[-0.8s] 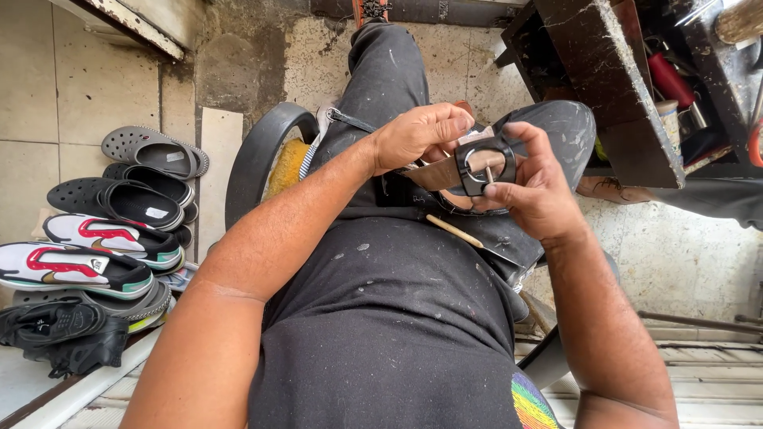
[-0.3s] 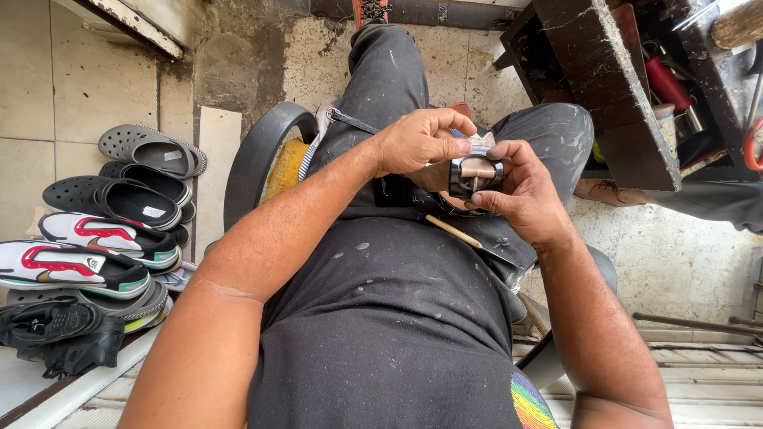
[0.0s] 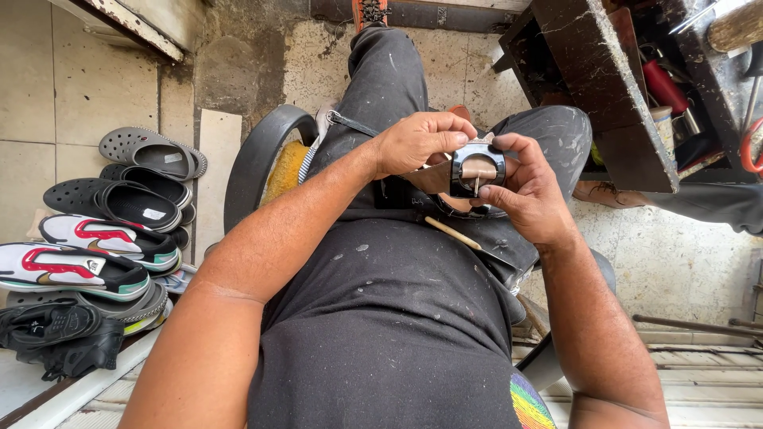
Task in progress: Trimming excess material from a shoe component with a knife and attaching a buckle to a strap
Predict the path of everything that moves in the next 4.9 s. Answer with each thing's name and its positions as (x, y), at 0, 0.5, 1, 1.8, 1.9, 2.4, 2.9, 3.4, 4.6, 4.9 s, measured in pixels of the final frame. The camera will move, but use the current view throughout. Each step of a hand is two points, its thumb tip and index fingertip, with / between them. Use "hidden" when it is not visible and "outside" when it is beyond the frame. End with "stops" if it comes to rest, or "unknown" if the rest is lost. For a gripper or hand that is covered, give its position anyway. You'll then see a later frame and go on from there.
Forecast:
black buckle with tan leather loop: (477, 170) (500, 150) (501, 154) (472, 160) (475, 161) (477, 162) (480, 161) (480, 161) (490, 169) (480, 175)
sandal with tan and black straps: (441, 182) (457, 184) (463, 190) (453, 192) (452, 193) (455, 193) (455, 192) (455, 193) (448, 181) (454, 198)
left hand: (469, 142)/(478, 136) (477, 151)/(487, 142) (475, 177)/(474, 179) (449, 173)/(459, 134) (475, 165)/(469, 132) (465, 172)/(483, 143) (467, 170)/(486, 142) (466, 169)/(485, 144) (477, 132)/(475, 131) (456, 173)/(470, 155)
right hand: (480, 190)/(495, 142) (500, 175)/(523, 128) (494, 176)/(532, 125) (470, 178)/(486, 156) (470, 177)/(487, 155) (496, 163)/(512, 136) (483, 174)/(500, 139) (482, 174)/(499, 139) (502, 180)/(508, 134) (490, 183)/(494, 144)

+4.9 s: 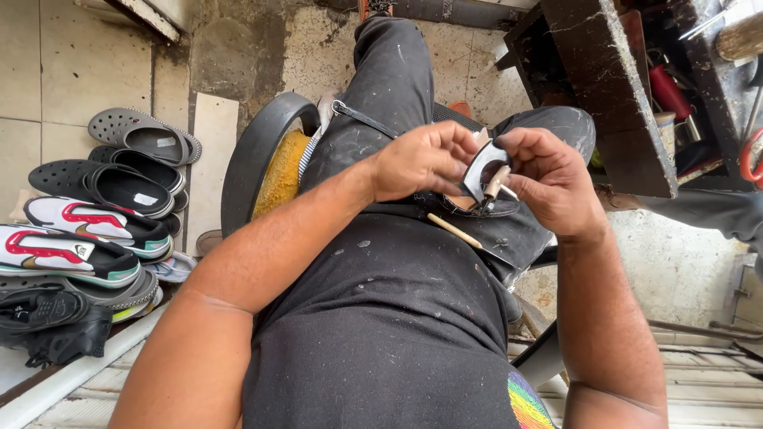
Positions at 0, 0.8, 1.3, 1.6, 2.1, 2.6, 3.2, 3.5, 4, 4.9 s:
black buckle with tan leather loop: (488, 173) (493, 163) (483, 166) (489, 163) (518, 162) (503, 175) (507, 185) (502, 185) (509, 173) (498, 176)
sandal with tan and black straps: (460, 194) (464, 188) (452, 181) (459, 181) (459, 168) (466, 189) (467, 195) (463, 187) (468, 179) (469, 186)
left hand: (464, 170)/(479, 152) (451, 163)/(467, 142) (432, 153)/(455, 139) (453, 165)/(461, 134) (408, 95)/(405, 80) (479, 132)/(500, 129) (483, 146)/(498, 128) (466, 122)/(477, 120) (463, 165)/(474, 129) (466, 139)/(480, 122)
right hand: (497, 181)/(504, 141) (494, 167)/(508, 136) (483, 176)/(490, 129) (488, 175)/(500, 131) (519, 172)/(547, 136) (504, 184)/(532, 149) (497, 195)/(534, 160) (496, 198)/(531, 162) (504, 187)/(539, 158) (499, 193)/(532, 172)

